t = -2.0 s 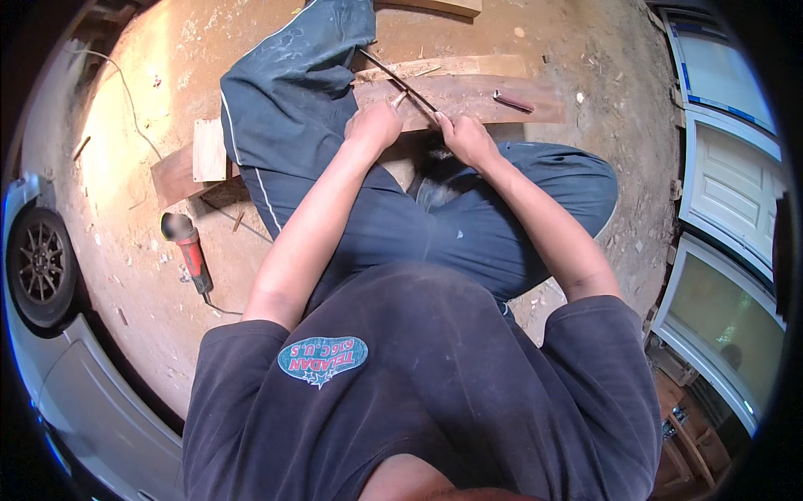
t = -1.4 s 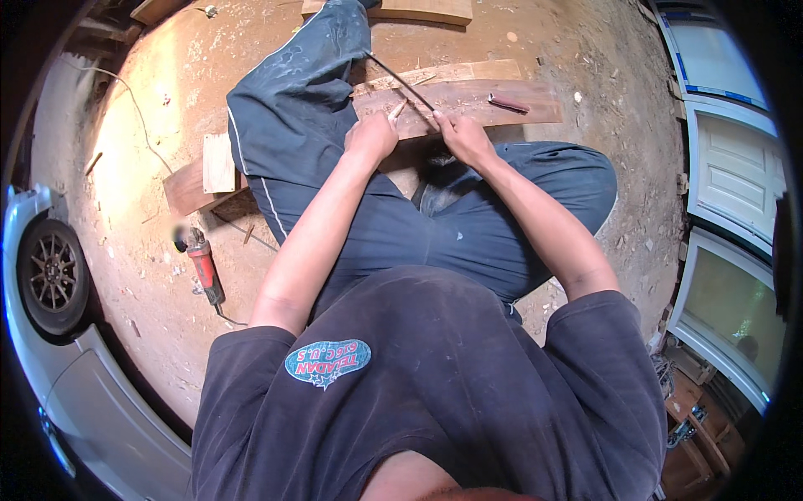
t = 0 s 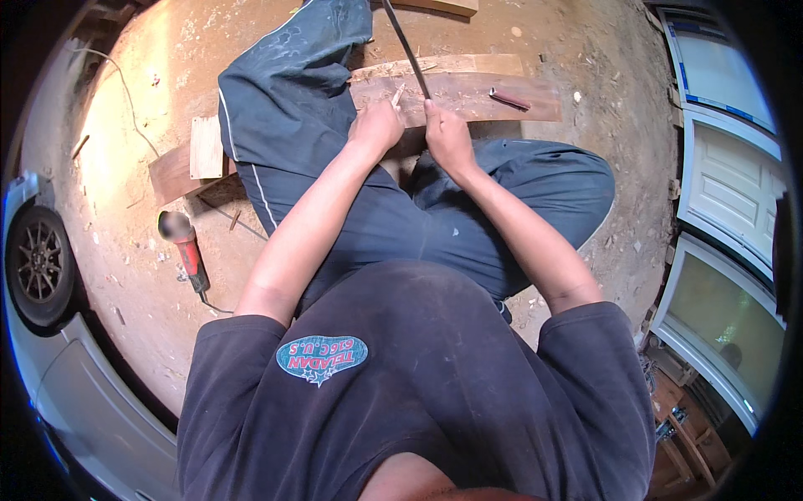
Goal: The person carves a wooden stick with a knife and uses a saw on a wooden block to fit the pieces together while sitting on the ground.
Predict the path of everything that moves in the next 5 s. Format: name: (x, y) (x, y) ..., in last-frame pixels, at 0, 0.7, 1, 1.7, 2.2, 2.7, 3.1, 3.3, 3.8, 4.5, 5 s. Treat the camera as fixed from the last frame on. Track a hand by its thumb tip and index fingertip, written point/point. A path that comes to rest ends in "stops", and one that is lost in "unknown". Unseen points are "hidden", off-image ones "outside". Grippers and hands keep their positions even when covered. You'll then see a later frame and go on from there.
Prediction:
long knife with wooden handle: (418, 73) (415, 92) (414, 89) (413, 90) (409, 88) (410, 99) (415, 100) (414, 98) (413, 100) (413, 102) (402, 89)
right hand: (426, 102)/(427, 122) (427, 112)/(428, 131) (424, 109)/(428, 126) (424, 114)/(430, 131) (420, 110)/(422, 124) (424, 124)/(428, 132) (428, 123)/(431, 131) (427, 123)/(431, 130) (427, 124)/(431, 133) (426, 127)/(431, 141) (411, 111)/(416, 128)

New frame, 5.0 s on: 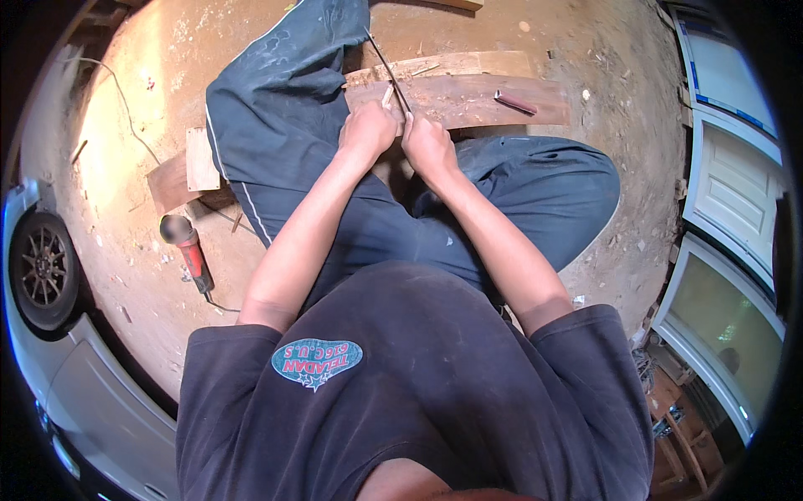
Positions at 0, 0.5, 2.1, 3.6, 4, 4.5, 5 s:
long knife with wooden handle: (398, 91) (402, 97) (425, 129) (423, 139) (401, 110) (396, 97) (397, 103)
left hand: (385, 108)/(378, 112) (383, 107)/(376, 107) (383, 107)/(384, 110) (382, 97)/(378, 120) (374, 101)/(375, 118) (368, 93)/(366, 108) (370, 95)/(366, 112)
right hand: (407, 115)/(413, 131) (413, 123)/(418, 139) (438, 149)/(440, 169) (434, 164)/(442, 179) (412, 135)/(418, 149) (405, 127)/(400, 129) (409, 141)/(403, 141)

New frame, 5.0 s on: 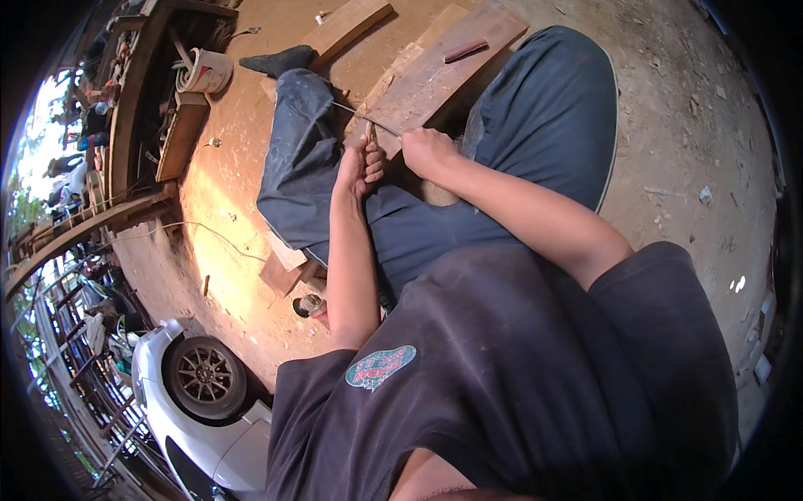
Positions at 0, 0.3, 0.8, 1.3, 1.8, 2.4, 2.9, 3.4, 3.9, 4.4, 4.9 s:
long knife with wooden handle: (383, 127) (375, 124) (370, 119) (376, 118) (396, 68) (404, 30) (451, 3) (422, 19) (418, 20) (421, 20) (408, 30)
short whittled wooden stick: (369, 134) (368, 136) (365, 132) (386, 155) (356, 127) (382, 118) (396, 104) (396, 111) (391, 101) (392, 91) (390, 103)
left hand: (365, 135)/(369, 148) (365, 135)/(368, 148) (360, 130)/(360, 143) (397, 145)/(390, 159) (351, 132)/(352, 157) (367, 118)/(371, 157) (373, 111)/(376, 157) (376, 114)/(384, 158) (382, 116)/(392, 140) (383, 114)/(392, 141) (385, 123)/(388, 151)
right hand: (413, 146)/(414, 149) (402, 140)/(406, 143) (390, 129)/(401, 131) (406, 129)/(409, 129) (396, 84)/(409, 103) (385, 70)/(388, 80) (429, 23)/(416, 34) (407, 53)/(400, 64) (413, 47)/(395, 64) (417, 43)/(391, 64) (405, 56)/(393, 73)

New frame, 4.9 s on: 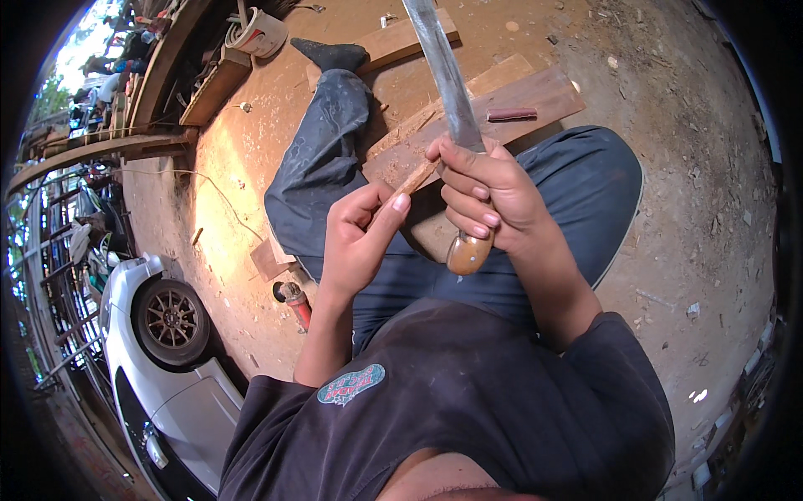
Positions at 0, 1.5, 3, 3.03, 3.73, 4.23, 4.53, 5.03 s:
long knife with wooden handle: (458, 110) (423, 177) (416, 167) (414, 167) (354, 166) (246, 205) (251, 201) (356, 178)
short whittled wooden stick: (413, 182) (382, 163) (273, 255) (272, 256) stops
drilled wooden block with protruding peg: (280, 250) (280, 250) (280, 250) (280, 250) (257, 270) (206, 283) (191, 322) (216, 334)
left hand: (402, 198)/(397, 223) (373, 157)/(370, 162) (274, 261)/(269, 263) (277, 258)/(266, 261) (280, 259)/(259, 264) (251, 270)/(212, 271) (250, 297)/(196, 302) (250, 307)/(206, 275)
right hand: (445, 139)/(426, 154) (424, 200)/(435, 216) (416, 193)/(431, 203) (415, 193)/(431, 203) (367, 203)/(385, 217) (270, 238)/(274, 251) (263, 237)/(259, 248) (340, 223)/(326, 237)

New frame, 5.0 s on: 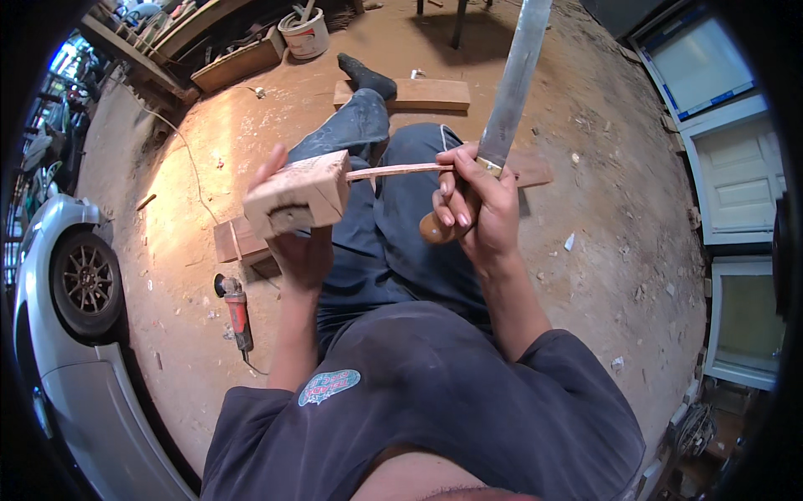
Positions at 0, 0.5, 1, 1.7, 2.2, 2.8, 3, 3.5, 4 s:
long knife with wooden handle: (501, 125) (544, 138) (480, 76) (474, 130) (424, 193) (421, 198) (417, 190) stops
drilled wooden block with protruding peg: (299, 195) (369, 199) (383, 173) (371, 176) (377, 174) (381, 161) stops
left hand: (319, 203)/(267, 162) (341, 249)/(311, 153) (360, 146)/(393, 138) (364, 153)/(365, 151) (388, 151)/(372, 152) (397, 139)/(377, 135) stops
right hand: (466, 151)/(444, 159) (508, 157)/(489, 166) (460, 101)/(450, 113) (462, 147)/(461, 164) (422, 213)/(433, 233) (416, 216)/(425, 231) (414, 214)/(423, 229) stops

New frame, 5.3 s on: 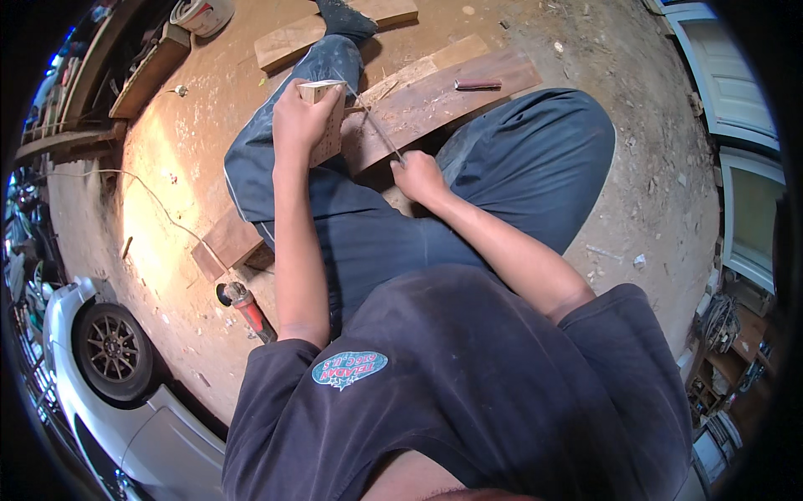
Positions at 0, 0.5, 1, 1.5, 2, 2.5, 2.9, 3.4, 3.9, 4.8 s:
left hand: (337, 90)/(312, 89) (335, 92)/(312, 91) (340, 108)/(317, 103) (342, 123)/(323, 107) (345, 130)/(332, 109) (345, 132)/(334, 110) (345, 131)/(332, 111) (346, 133)/(335, 108) (340, 142)/(344, 115) (335, 144)/(354, 123)

